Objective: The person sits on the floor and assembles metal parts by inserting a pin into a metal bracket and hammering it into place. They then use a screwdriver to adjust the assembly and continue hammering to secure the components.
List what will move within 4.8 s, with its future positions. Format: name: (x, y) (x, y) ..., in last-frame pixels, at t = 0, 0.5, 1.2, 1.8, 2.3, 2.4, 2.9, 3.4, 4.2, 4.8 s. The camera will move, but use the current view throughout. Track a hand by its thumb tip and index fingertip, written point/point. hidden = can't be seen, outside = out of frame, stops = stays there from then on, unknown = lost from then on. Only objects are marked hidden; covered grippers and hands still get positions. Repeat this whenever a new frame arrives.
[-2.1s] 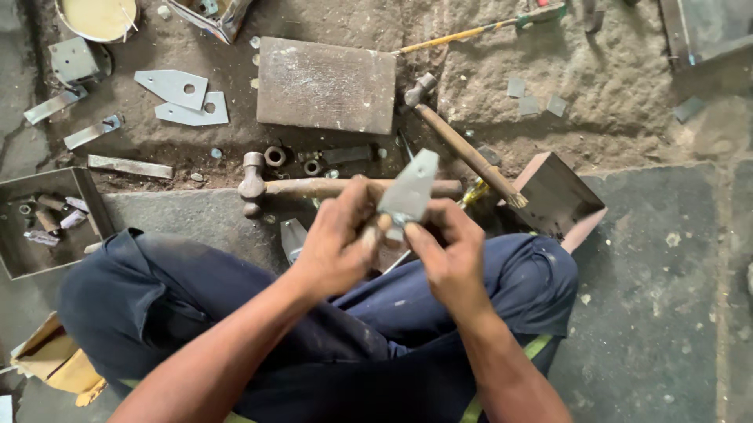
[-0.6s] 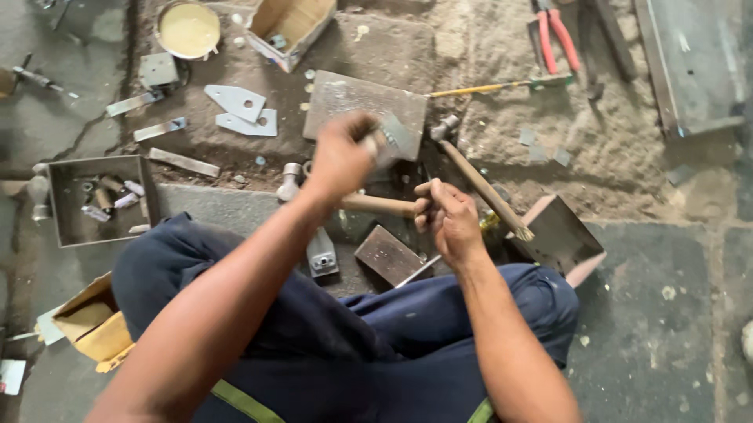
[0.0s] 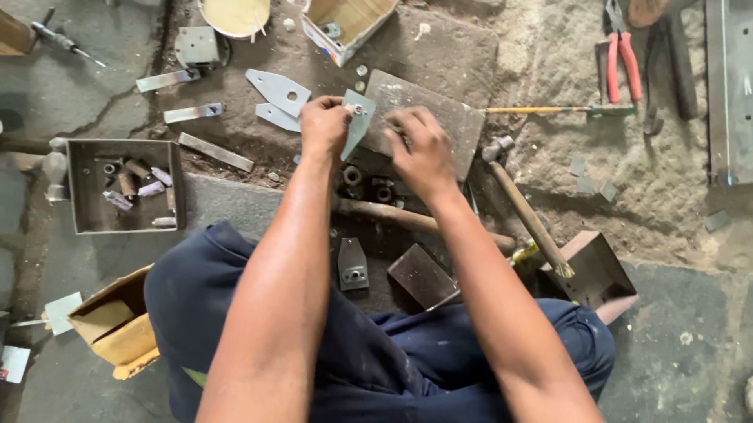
tapered metal bracket plate: (356, 121) (356, 113) (360, 103) (366, 119) stops
small ball-peen hammer: (524, 211) (524, 211) (524, 211) (521, 194) (417, 175) (406, 169) (398, 161) (402, 160) (400, 159) (423, 143)
left hand: (351, 108)/(351, 103) (351, 96)/(353, 99) (364, 87)/(354, 108) (365, 88)/(354, 108) (362, 89)/(351, 106) (366, 92)/(353, 111) (364, 92)/(353, 111) (366, 90)/(356, 108) (365, 86)/(356, 102) (361, 91)/(351, 109)
right hand: (393, 135)/(394, 122) (366, 106)/(368, 102) (367, 109)/(370, 102) (513, 200)/(534, 179) (416, 204)/(433, 171) (410, 200)/(424, 165) (403, 195)/(412, 156) (405, 195)/(414, 159) (405, 193)/(416, 161) (415, 186)/(425, 154)

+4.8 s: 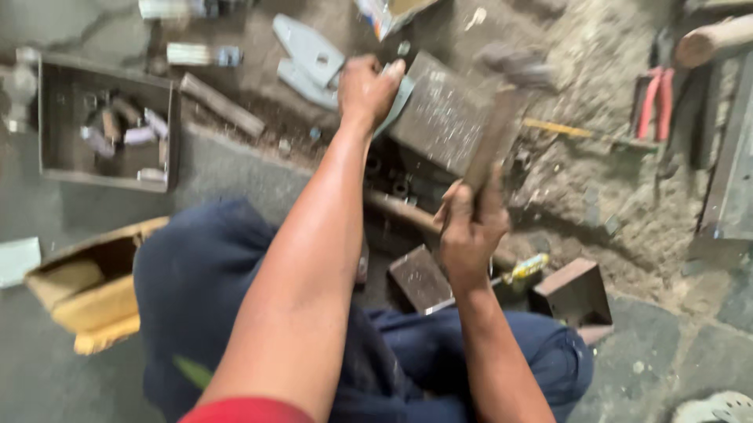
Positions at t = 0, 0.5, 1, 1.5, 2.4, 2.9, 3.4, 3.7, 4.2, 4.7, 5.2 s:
tapered metal bracket plate: (399, 99) (395, 109) (393, 115) (400, 106) (405, 102) (402, 99) (398, 107) (399, 101) (399, 106) (396, 89) (480, 194)
small ball-peen hammer: (485, 153) (448, 165) (433, 172) (481, 162) (460, 162) (491, 146) (444, 158) (444, 159) (431, 167) (444, 196) (453, 251)
left hand: (401, 68)/(382, 84) (401, 72)/(381, 89) (405, 72)/(386, 87) (400, 73)/(381, 88) (406, 66)/(385, 83) (404, 68)/(384, 86) (408, 67)/(387, 84) (406, 64)/(386, 80) (406, 61)/(385, 77) (399, 59)/(378, 77) (499, 211)/(470, 196)
right hand: (453, 191)/(471, 159) (441, 191)/(460, 160) (431, 185)/(444, 167) (455, 189)/(475, 162) (455, 179)/(464, 156) (460, 184)/(478, 151) (446, 175)/(460, 151) (445, 178)/(458, 148) (441, 175)/(456, 149) (442, 210)/(439, 191) (465, 221)/(470, 209)

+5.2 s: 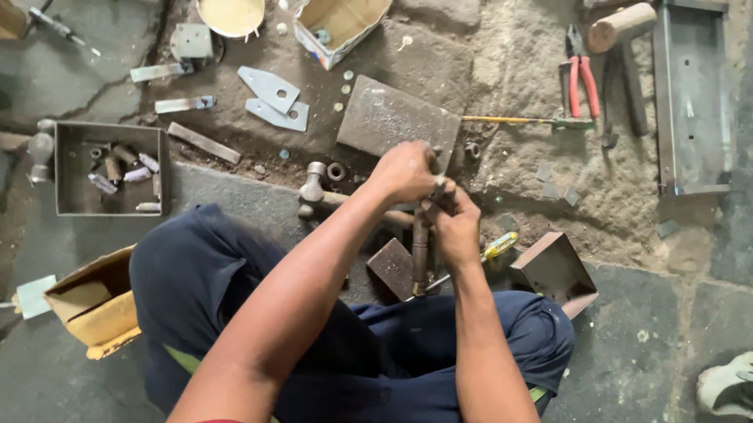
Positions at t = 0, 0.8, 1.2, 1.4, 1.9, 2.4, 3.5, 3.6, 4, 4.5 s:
tapered metal bracket plate: (433, 170) (371, 98) (331, 80) (336, 82) (342, 89) (351, 85) (358, 70) (355, 73) (360, 70) (354, 85)
small ball-peen hammer: (421, 229) (414, 204) (414, 204) (416, 204) (418, 202) (387, 163) (374, 136) (395, 123) (431, 127) (432, 128)
left hand: (451, 181)/(426, 174) (384, 98)/(379, 111) (343, 78)/(331, 89) (347, 79)/(335, 91) (359, 82)/(335, 94) (364, 63)/(343, 82) (367, 50)/(350, 63) (368, 46)/(350, 53) (367, 55)/(349, 70) (364, 59)/(347, 72)
right hand: (425, 198)/(429, 186) (434, 185)/(430, 182) (432, 182)/(440, 176) (427, 184)/(438, 177) (412, 191)/(421, 187) (390, 191)/(403, 153) (384, 161)/(396, 120) (391, 159)/(406, 118) (408, 164)/(413, 141) (406, 173)/(417, 149)

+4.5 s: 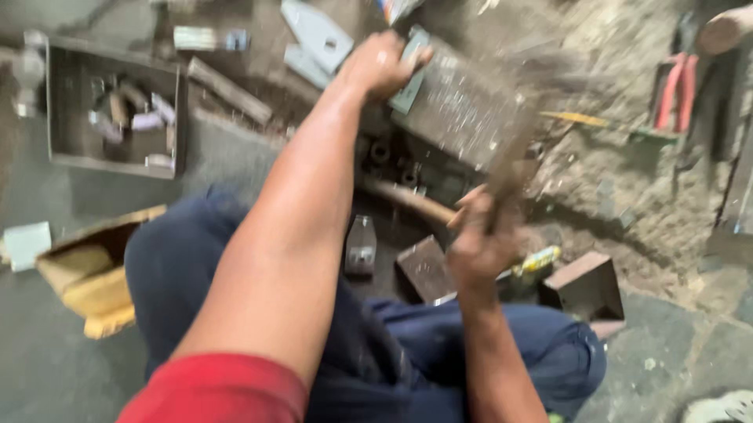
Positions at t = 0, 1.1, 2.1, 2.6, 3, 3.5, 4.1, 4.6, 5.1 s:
tapered metal bracket plate: (411, 73) (404, 68) (400, 59) (406, 70) (399, 110) (368, 91) (374, 86) (391, 124) (394, 127)
small ball-peen hammer: (512, 159) (454, 155) (516, 150) (441, 186) (446, 192) (447, 186) (418, 164) (467, 183) (445, 188)
left hand: (431, 46)/(403, 55) (432, 45)/(402, 57) (417, 47)/(388, 56) (403, 77)/(403, 68) (397, 110)/(367, 71) (363, 100)/(347, 99) (365, 107)/(356, 99) (380, 118)/(365, 113) (387, 116)/(358, 109)
right hand: (465, 200)/(484, 175) (457, 191)/(464, 170) (455, 193)/(462, 178) (437, 204)/(449, 173) (442, 210)/(450, 181) (442, 204)/(465, 168) (421, 186)/(434, 145) (459, 197)/(478, 164) (439, 211)/(459, 174)

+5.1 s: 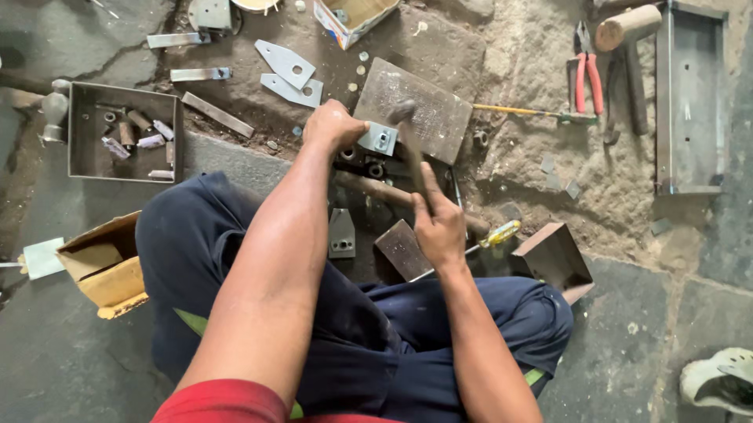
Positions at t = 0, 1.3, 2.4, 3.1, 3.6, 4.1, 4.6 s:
tapered metal bracket plate: (376, 137) (423, 185) (412, 126) (460, 241) (429, 238) (429, 237) (426, 243)
small ball-peen hammer: (418, 174) (446, 191) stops
left hand: (368, 128)/(345, 126) (436, 142)/(428, 165) (413, 109)/(407, 100) (119, 205)/(114, 197) (126, 242)/(104, 236) (134, 243)/(134, 233) (92, 254)/(106, 225)
right hand: (416, 195)/(426, 160) (438, 204)/(426, 188) (513, 211)/(507, 205) (455, 246)/(448, 243) (426, 251)/(420, 246) stops

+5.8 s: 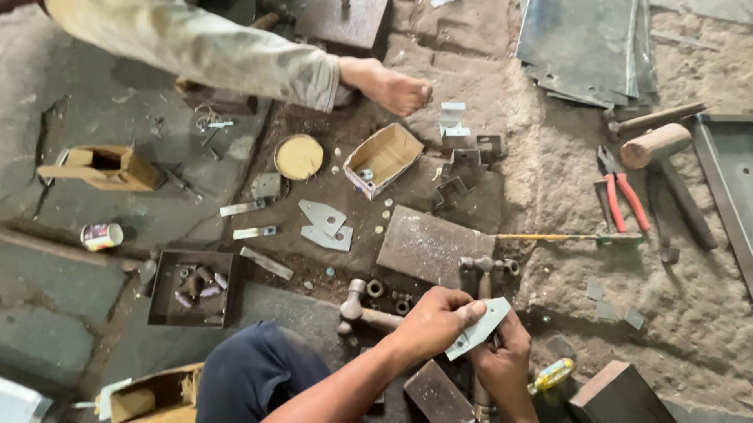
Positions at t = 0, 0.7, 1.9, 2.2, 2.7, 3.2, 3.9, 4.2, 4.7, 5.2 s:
tapered metal bracket plate: (479, 328) (472, 331) (469, 331) (472, 324) (457, 307) (449, 301) (453, 268) (446, 275) stops
small ball-peen hammer: (484, 329) (484, 329) (484, 329) (484, 329) (484, 329) (484, 329) (497, 345) (500, 346) (488, 337) (475, 346)
left hand: (480, 303)/(477, 319) (478, 316)/(472, 324) (473, 317)/(466, 327) (473, 313)/(459, 324) (454, 292)/(456, 311) (443, 301)/(439, 295) (456, 263)/(439, 257) (454, 266)/(436, 262) (452, 268)/(437, 264) (451, 271)/(430, 266)
right hand: (469, 326)/(477, 311) (491, 315)/(490, 305) (487, 325)/(485, 314) (491, 323)/(489, 310) (477, 315)/(483, 315) (470, 325)/(493, 321) (485, 331)/(484, 333) (488, 331)/(487, 334) (475, 330)/(476, 332) (472, 329)/(470, 333)

